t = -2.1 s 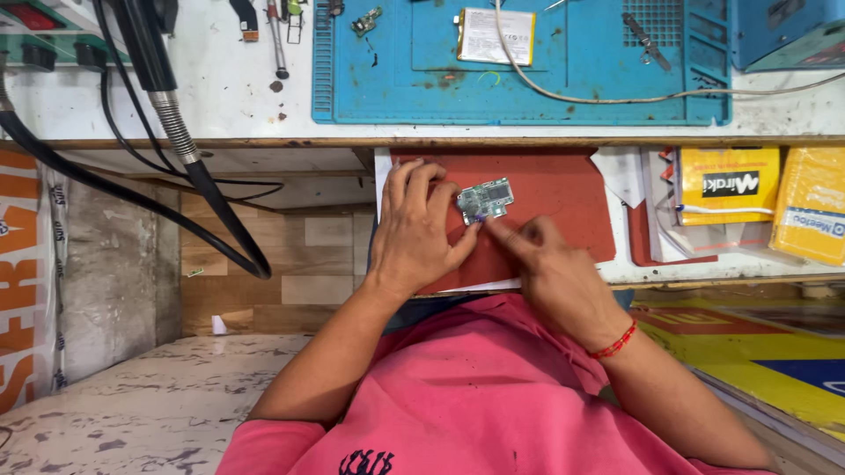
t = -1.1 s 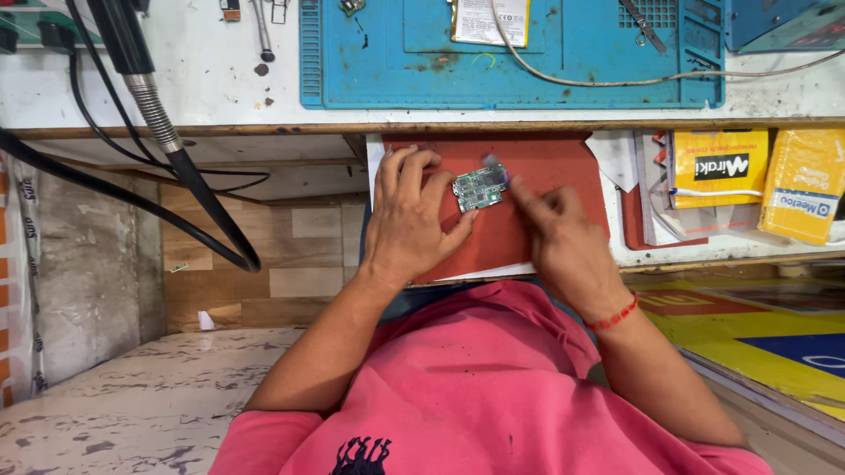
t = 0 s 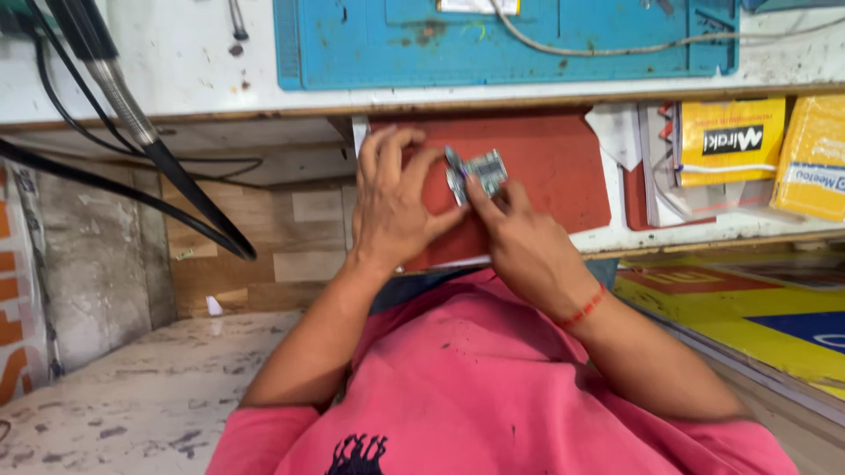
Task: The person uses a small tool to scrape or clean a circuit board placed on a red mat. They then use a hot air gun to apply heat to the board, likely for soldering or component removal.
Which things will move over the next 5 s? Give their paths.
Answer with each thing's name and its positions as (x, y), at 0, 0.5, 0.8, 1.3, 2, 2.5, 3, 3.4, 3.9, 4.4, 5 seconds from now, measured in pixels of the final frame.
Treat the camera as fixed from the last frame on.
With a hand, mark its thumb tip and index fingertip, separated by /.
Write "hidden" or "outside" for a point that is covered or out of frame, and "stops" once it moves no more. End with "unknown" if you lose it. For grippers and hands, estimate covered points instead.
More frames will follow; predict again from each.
purple toothbrush: (466, 175) (491, 180) (483, 195) (487, 194) (481, 202) (485, 201) (494, 185) (472, 201) (475, 197) (490, 189) (487, 151)
left hand: (459, 205)/(438, 154) (462, 204)/(441, 174) (465, 207)/(443, 174) (466, 208)/(434, 175) (465, 212)/(436, 175) (467, 208)/(432, 177) (463, 205)/(434, 169) (461, 208)/(433, 170) (461, 207)/(432, 168) (463, 204)/(435, 167) (464, 198)/(437, 162)
right hand: (505, 229)/(474, 180) (528, 227)/(494, 184) (524, 232)/(490, 195) (521, 235)/(490, 191) (522, 234)/(486, 200) (527, 236)/(492, 196) (535, 224)/(501, 184) (508, 236)/(481, 198) (511, 231)/(480, 194) (533, 234)/(497, 191) (527, 217)/(497, 174)

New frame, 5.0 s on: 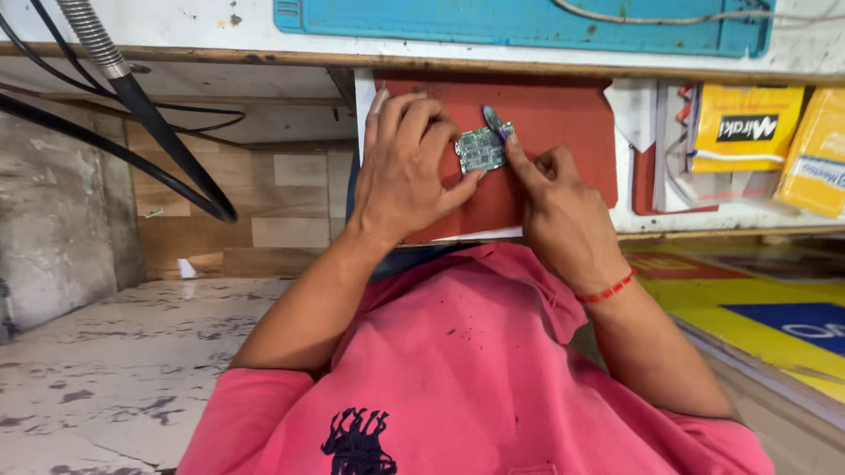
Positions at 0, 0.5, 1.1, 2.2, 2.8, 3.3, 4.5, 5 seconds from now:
purple toothbrush: (504, 135) (502, 136) (505, 154) (518, 151) (493, 170) (479, 172) (513, 135) (512, 140)
right hand: (541, 207)/(514, 160) (544, 206)/(513, 154) (545, 214)/(518, 168) (566, 198)/(532, 157) (542, 212)/(501, 169) (524, 208)/(486, 172) (540, 186)/(520, 145) (547, 189)/(520, 147)

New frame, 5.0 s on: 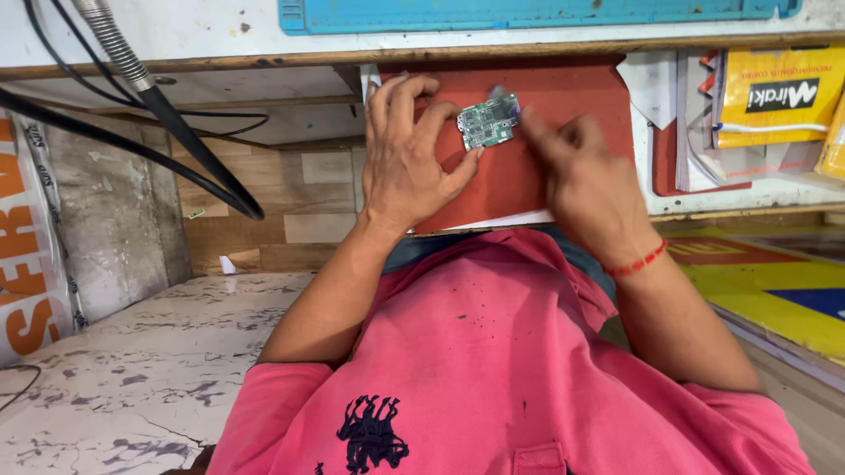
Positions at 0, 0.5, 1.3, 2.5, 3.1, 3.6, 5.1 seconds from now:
purple toothbrush: (515, 111) (504, 122) (505, 145) (514, 108) (490, 150) (491, 139) (503, 120)
right hand: (553, 161)/(524, 118) (548, 167)/(515, 125) (554, 192)/(516, 144) (551, 163)/(520, 116) (529, 179)/(495, 142) (536, 180)/(501, 135) (537, 168)/(507, 123)

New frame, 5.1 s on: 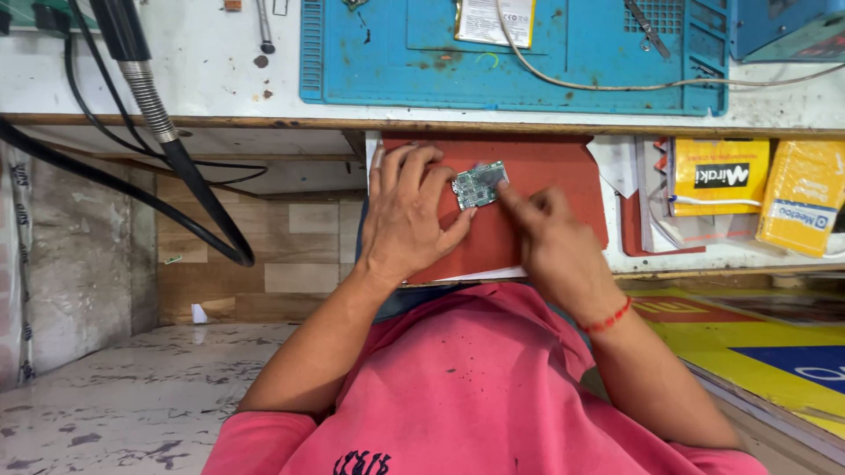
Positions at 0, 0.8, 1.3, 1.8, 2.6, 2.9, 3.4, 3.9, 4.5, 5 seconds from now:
purple toothbrush: (496, 185) (502, 173) (493, 192) (484, 192) (486, 203) (505, 172) (503, 181) (510, 174) (483, 199) (487, 200)
right hand: (526, 228)/(500, 188) (528, 225)/(507, 182) (523, 236)/(494, 193) (518, 235)/(488, 195) (525, 237)/(493, 201) (537, 221)/(510, 180) (529, 224)/(508, 188) (535, 218)/(515, 178) (523, 237)/(489, 197) (528, 239)/(493, 197)

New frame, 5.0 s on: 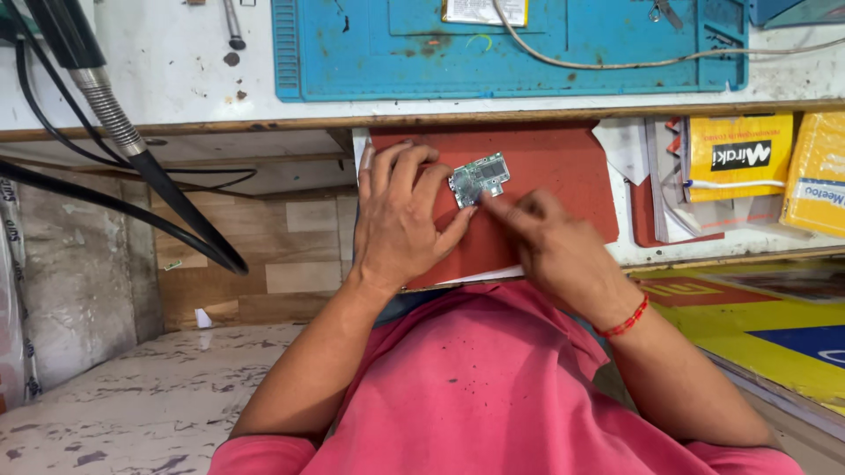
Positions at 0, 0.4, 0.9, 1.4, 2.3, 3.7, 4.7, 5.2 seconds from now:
purple toothbrush: (479, 195) (507, 159) (507, 158) (490, 167) (512, 155) (485, 176) (495, 163) (499, 166)
right hand: (524, 233)/(485, 191) (532, 208)/(513, 168) (539, 211)/(517, 170) (530, 220)/(498, 180) (534, 204)/(518, 164) (527, 229)/(492, 188) (529, 210)/(502, 170) (537, 220)/(508, 173)

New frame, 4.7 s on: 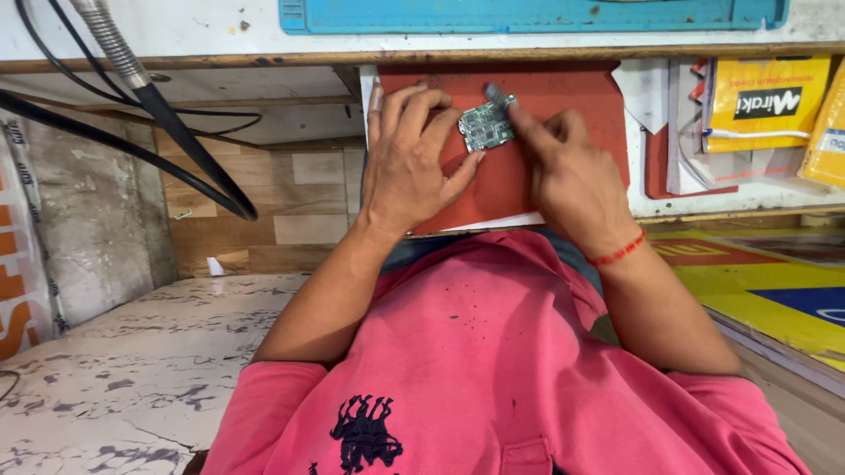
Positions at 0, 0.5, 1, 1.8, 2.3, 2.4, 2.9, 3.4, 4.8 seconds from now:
purple toothbrush: (506, 104) (509, 108) (481, 118) (520, 97) (507, 109) (503, 111) (506, 117) (513, 129) (597, 137)
small green circuit board: (487, 124) (489, 117) (496, 110) (486, 107) (487, 115) (491, 116) (486, 120) (486, 120) (486, 129)
left hand: (477, 158)/(457, 117) (480, 153)/(460, 110) (476, 160)/(459, 108) (477, 147)/(458, 107) (476, 152)/(456, 111) (475, 153)/(455, 112) (475, 155)/(453, 113) (474, 153)/(452, 109) outside
right hand: (539, 155)/(513, 112) (547, 166)/(519, 115) (511, 181)/(485, 126) (543, 146)/(527, 103) (548, 169)/(518, 123) (549, 164)/(514, 118) (545, 170)/(515, 120) (542, 164)/(513, 115) (601, 160)/(608, 139)

